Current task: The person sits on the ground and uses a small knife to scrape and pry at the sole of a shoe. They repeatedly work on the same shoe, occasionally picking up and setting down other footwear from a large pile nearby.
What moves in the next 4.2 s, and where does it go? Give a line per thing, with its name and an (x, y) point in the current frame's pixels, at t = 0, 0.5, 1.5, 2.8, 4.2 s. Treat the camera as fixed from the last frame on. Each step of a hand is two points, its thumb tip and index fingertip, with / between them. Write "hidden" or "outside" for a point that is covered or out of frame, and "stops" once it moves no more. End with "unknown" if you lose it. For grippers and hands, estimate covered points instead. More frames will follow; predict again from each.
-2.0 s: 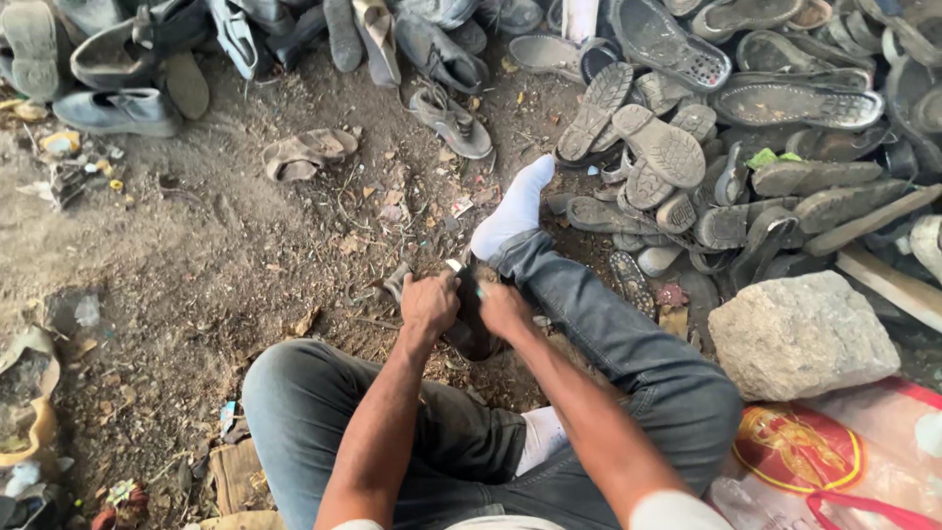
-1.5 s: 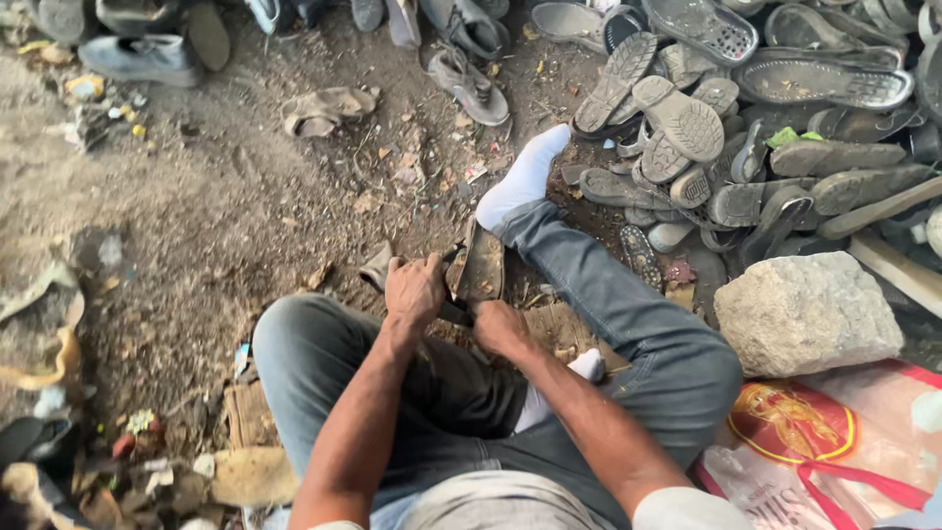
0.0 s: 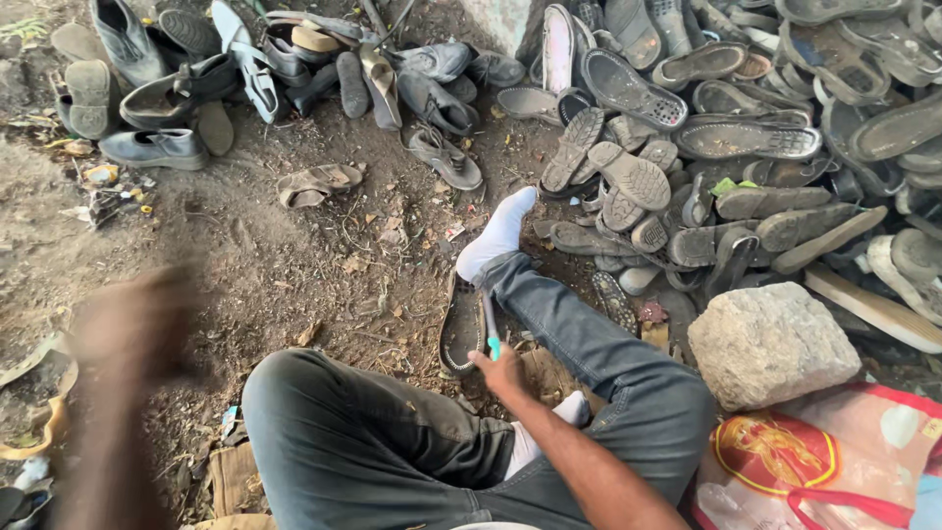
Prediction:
dusty brown sandal: (321, 184) (321, 184) (321, 184) (321, 184) (424, 299)
left hand: (224, 279)/(222, 269) (340, 302)/(323, 294) (409, 313)/(400, 307) (409, 319)/(402, 303) (444, 313)/(433, 295)
right hand: (472, 353)/(490, 357) (483, 354)/(485, 355) (779, 299)/(782, 305) (755, 307)/(760, 312) (505, 339)/(503, 329)

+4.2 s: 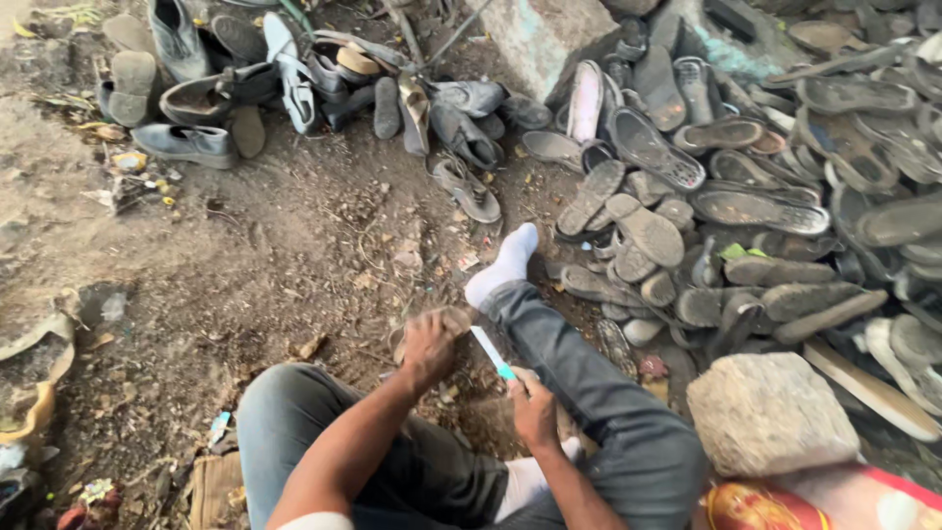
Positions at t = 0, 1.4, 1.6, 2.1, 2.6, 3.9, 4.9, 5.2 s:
small knife with teal handle: (493, 355) (471, 342) (467, 337) (471, 350) (459, 349) (456, 330) (447, 334) (455, 364)
left hand: (453, 345)/(443, 325) (453, 328)/(452, 317) (452, 324)/(450, 315) (451, 320)/(448, 315) (444, 313)/(445, 311) (428, 303)/(429, 305) (404, 304)/(414, 308) (388, 301)/(396, 298)
right hand: (516, 379)/(513, 368) (481, 358)/(480, 346) (483, 359)/(480, 346) (479, 364)/(478, 351) (467, 371)/(466, 361) (462, 348)/(461, 333) (458, 345)/(455, 333) (460, 360)/(458, 345)

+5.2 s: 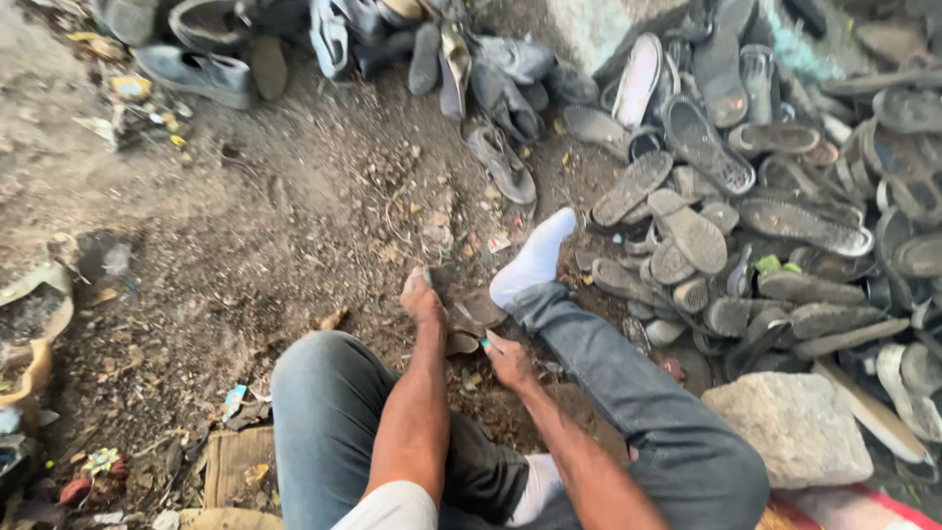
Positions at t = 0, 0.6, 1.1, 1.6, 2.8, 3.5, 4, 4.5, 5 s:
small knife with teal handle: (478, 340) (497, 312) (517, 348) (506, 348) (489, 324) (457, 376) (500, 399) (521, 367) (497, 327)
dusty brown sandal: (462, 317) (487, 328) (492, 347) (489, 339) (478, 334) stops
brown sandal strap piece: hidden hidden hidden hidden hidden (436, 295) (441, 308) (346, 295) hidden
left hand: (420, 267)/(428, 265) (493, 322)/(484, 303) (486, 330)/(484, 325) (488, 321)/(484, 326) (466, 310)/(466, 307) (448, 290)/(448, 289) (465, 327)/(457, 315) (355, 300)/(359, 295) (356, 318)/(329, 295)
right hand: (485, 337)/(483, 321) (500, 328)/(503, 315) (516, 359)/(517, 350) (503, 350)/(506, 336) (500, 335)/(493, 323) (470, 368)/(472, 370) (512, 410)/(507, 395) (503, 378)/(513, 377) (471, 338)/(493, 334)

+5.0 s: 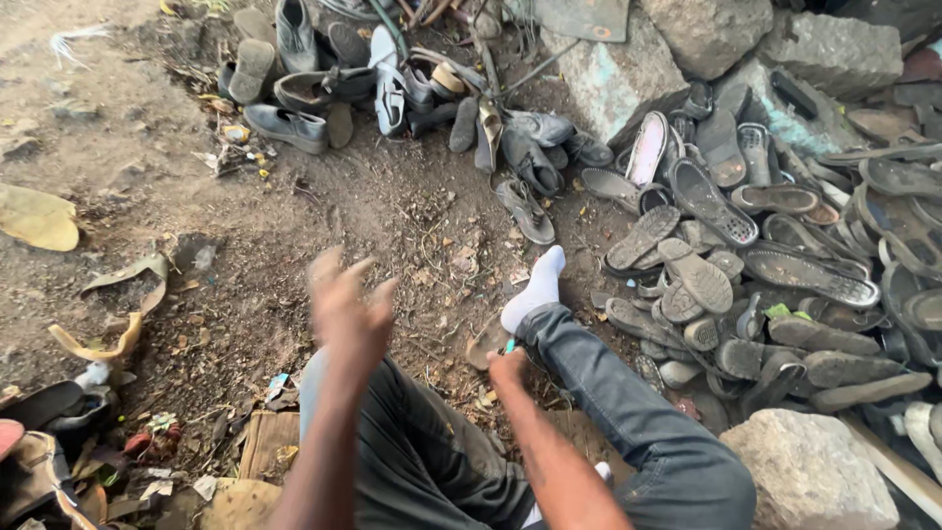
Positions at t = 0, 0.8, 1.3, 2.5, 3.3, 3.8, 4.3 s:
small knife with teal handle: (511, 343) (538, 338) (576, 303) (450, 339) (447, 354) stops
blue-grey slip-on shoe: (286, 127) (286, 127) (286, 127) (369, 198) (425, 285) stops
dark brown leather shoe: (321, 88) (321, 88) (321, 88) (387, 167) (505, 241) (513, 240) (513, 240)
tan-soled shoe: (340, 124) (340, 124) (340, 124) (340, 124) (336, 155) (463, 285) (463, 285)
left hand: (386, 284)/(368, 265) (467, 315)/(454, 322) (464, 274)/(447, 281) (396, 184)/(399, 208) (357, 155)/(344, 133) (437, 181)/(438, 169) (442, 123)/(437, 104)
right hand: (486, 352)/(507, 350) (516, 352)/(523, 353) (550, 308)/(549, 301) (457, 341)/(460, 341) (458, 359)/(461, 350) (464, 360)/(466, 350) (470, 361)/(472, 353)

